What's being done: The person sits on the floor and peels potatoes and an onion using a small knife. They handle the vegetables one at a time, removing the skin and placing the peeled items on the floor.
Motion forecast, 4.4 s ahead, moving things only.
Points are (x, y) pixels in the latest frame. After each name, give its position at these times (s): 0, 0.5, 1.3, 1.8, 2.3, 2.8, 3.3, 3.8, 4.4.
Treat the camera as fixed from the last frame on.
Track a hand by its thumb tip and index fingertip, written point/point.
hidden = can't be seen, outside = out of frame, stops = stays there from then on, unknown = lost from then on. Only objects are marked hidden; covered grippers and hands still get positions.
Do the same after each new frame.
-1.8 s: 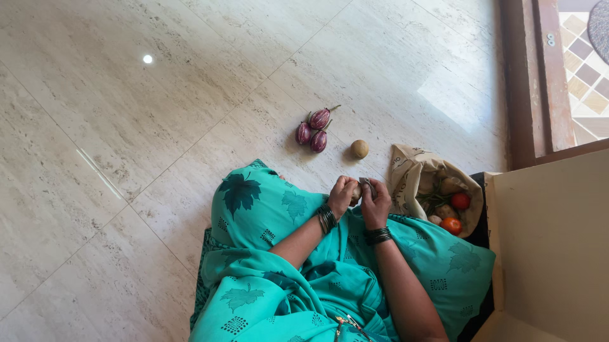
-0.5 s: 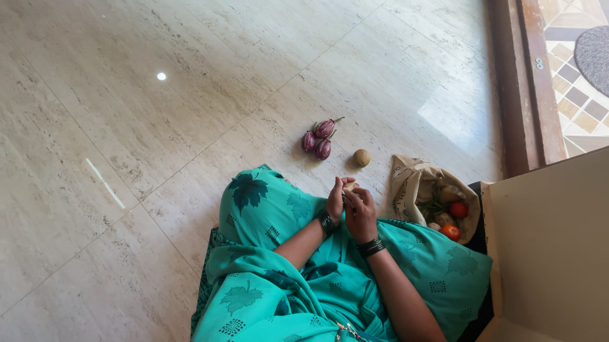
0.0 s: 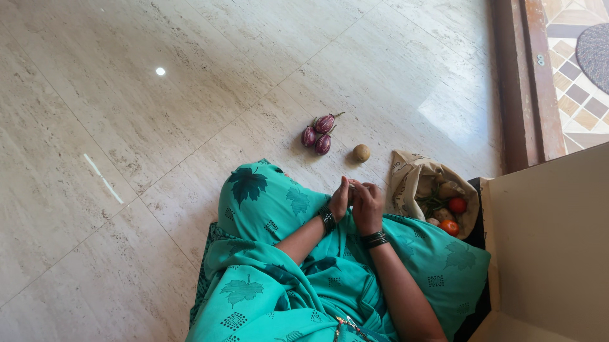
small brown potato: (350, 194) (353, 188) (352, 180) (351, 180) (346, 175) (355, 187) (355, 186) (352, 177) (349, 175)
small grey knife: (354, 184) (361, 178) (358, 174) (361, 176) (346, 182) (367, 177) (364, 175) (353, 180) (350, 182)
left hand: (343, 176)/(361, 183) (333, 171)/(359, 175) (328, 167)/(354, 168) (333, 164)/(355, 167) (329, 164)/(348, 162) (341, 167)/(365, 175) (340, 164)/(366, 171) (340, 164)/(355, 164) (348, 173)/(349, 164)
right hand: (358, 193)/(353, 181) (366, 183)/(363, 174) (363, 179)/(361, 170) (366, 179)/(364, 171) (350, 188)/(348, 180) (368, 177)/(371, 172) (368, 178)/(368, 171) (358, 185)/(356, 178) (354, 187)/(353, 181)

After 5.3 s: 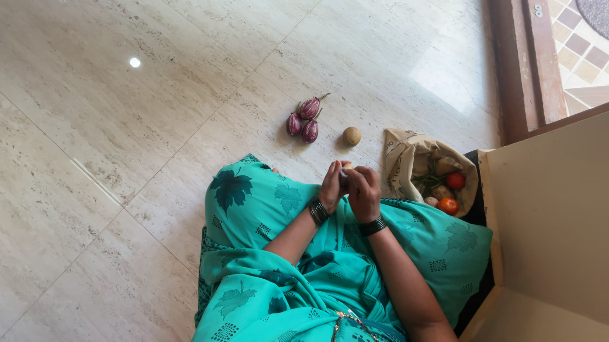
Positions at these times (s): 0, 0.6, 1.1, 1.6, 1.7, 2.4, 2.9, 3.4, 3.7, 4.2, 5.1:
small grey knife: (344, 174) (334, 178) (362, 170) (339, 177) (350, 169) (343, 174) (338, 174) (361, 170) (335, 173) (355, 167) (349, 174)
left hand: (337, 162)/(350, 163) (321, 160)/(343, 162) (339, 163)/(356, 169) (333, 158)/(347, 161) (334, 160)/(350, 163) (332, 159)/(345, 158) (326, 156)/(342, 153) (341, 162)/(354, 161) (328, 158)/(339, 153) (336, 162)/(348, 158) (329, 165)/(349, 165)
right hand: (352, 178)/(348, 171) (338, 185)/(335, 176) (364, 170)/(364, 165) (346, 181)/(342, 172) (357, 173)/(353, 166) (352, 176)/(347, 169) (343, 181)/(339, 174) (361, 170)/(358, 163) (343, 182)/(335, 174) (360, 171)/(358, 165) (353, 178)/(351, 171)

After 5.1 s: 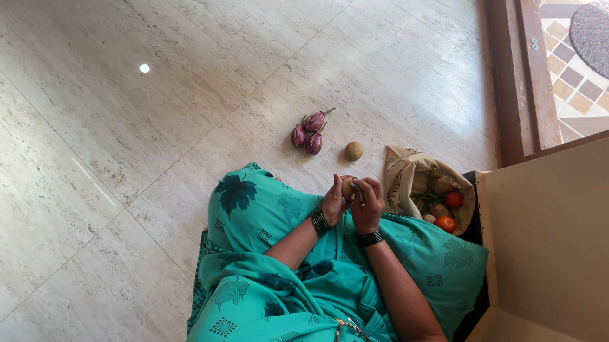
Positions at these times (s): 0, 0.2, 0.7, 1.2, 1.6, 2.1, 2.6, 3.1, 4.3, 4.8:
small brown potato: (348, 186) (346, 184) (339, 167) (344, 137) (347, 135) (348, 137) (349, 133) (358, 133) stops
small grey knife: (354, 184) (350, 185) (363, 190) (394, 189) (386, 190) (389, 186) hidden hidden (390, 183) (377, 175)
left hand: (335, 175)/(353, 177) (333, 174)/(351, 175) (333, 162)/(334, 157) (351, 142)/(340, 126) (350, 143)/(344, 127) (350, 142)/(344, 128) (359, 145)/(347, 131) (362, 195)/(362, 187) (362, 182)/(368, 171) (366, 176)/(368, 169)
right hand: (358, 188)/(356, 181) (355, 192)/(353, 183) (361, 191)/(361, 184) (392, 192)/(391, 184) (383, 191)/(381, 182) (392, 191)/(386, 182) (442, 183)/(450, 194) (413, 175)/(414, 172) (394, 181)/(393, 173) (383, 179)/(381, 171)

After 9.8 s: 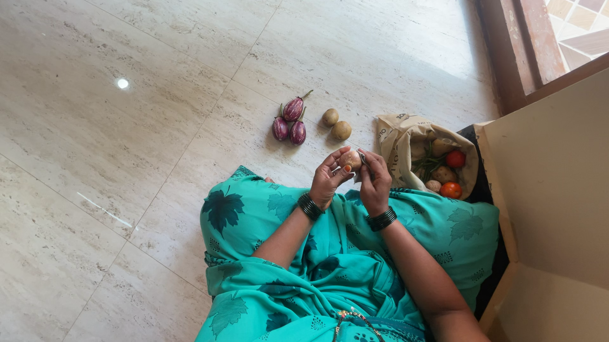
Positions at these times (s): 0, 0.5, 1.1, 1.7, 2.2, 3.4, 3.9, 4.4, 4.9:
pale pinkish onion: (350, 161) (351, 161) (340, 161) (347, 163) (342, 162) (344, 162) (345, 163) (344, 165) (339, 168)
small grey knife: (362, 159) (362, 159) (344, 159) (359, 165) (345, 160) (351, 160) (354, 163) (354, 165) (339, 162)
left hand: (349, 168)/(347, 149) (349, 169)/(344, 153) (342, 162)/(334, 153) (347, 170)/(343, 149) (343, 164)/(340, 152) (343, 164)/(347, 157) (343, 165)/(346, 156) (336, 163)/(339, 153) (334, 159)/(338, 162)
right hand: (363, 165)/(360, 152) (365, 164)/(359, 153) (356, 167)/(344, 155) (358, 165)/(353, 155) (355, 166)/(345, 156) (358, 164)/(352, 153) (359, 163)/(352, 155) (355, 165)/(348, 157) (348, 171)/(339, 164)

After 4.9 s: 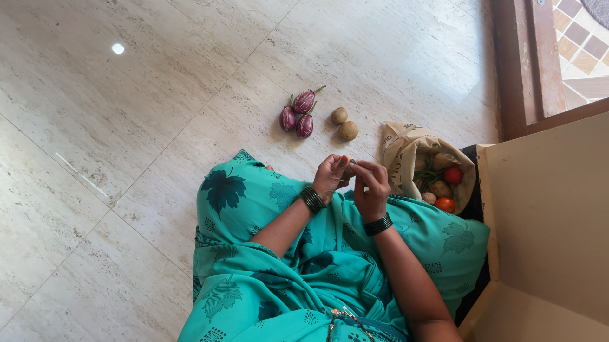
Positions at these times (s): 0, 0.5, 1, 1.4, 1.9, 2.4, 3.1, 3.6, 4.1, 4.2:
small grey knife: (353, 162) (364, 169) (357, 160) (368, 163) (355, 160) (367, 163) (367, 163) (354, 160) (365, 163) (356, 160)
left hand: (345, 158)/(346, 163) (348, 163)/(354, 157) (349, 163)/(349, 155) (352, 167)/(356, 156) (348, 164)/(344, 155) (354, 171)/(355, 154) (352, 168)/(352, 154) (349, 163)/(349, 152) stops
right hand: (360, 173)/(354, 164) (365, 168)/(362, 159) (363, 169)/(358, 161) (369, 165)/(366, 156) (362, 167)/(356, 159) (369, 166)/(365, 157) (369, 164)/(364, 155) (363, 168)/(356, 159) (366, 165)/(362, 155) (364, 167)/(360, 156)

